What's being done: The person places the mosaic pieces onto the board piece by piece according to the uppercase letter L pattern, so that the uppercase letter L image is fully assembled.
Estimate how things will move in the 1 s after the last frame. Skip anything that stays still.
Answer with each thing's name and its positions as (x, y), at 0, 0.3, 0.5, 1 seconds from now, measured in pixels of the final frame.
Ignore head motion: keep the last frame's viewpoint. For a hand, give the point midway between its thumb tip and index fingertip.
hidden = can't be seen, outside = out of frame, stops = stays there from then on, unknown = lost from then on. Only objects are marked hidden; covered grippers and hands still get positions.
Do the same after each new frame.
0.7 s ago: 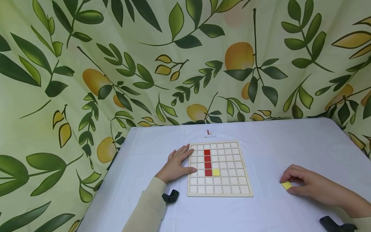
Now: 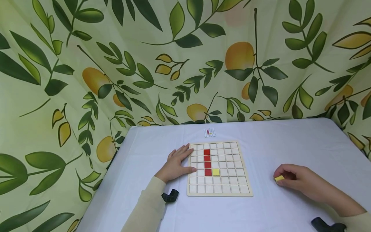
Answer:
yellow square mosaic tile: (279, 178) (267, 173) (257, 172) (238, 171)
right hand: (280, 182) (268, 176) (259, 173) (239, 172)

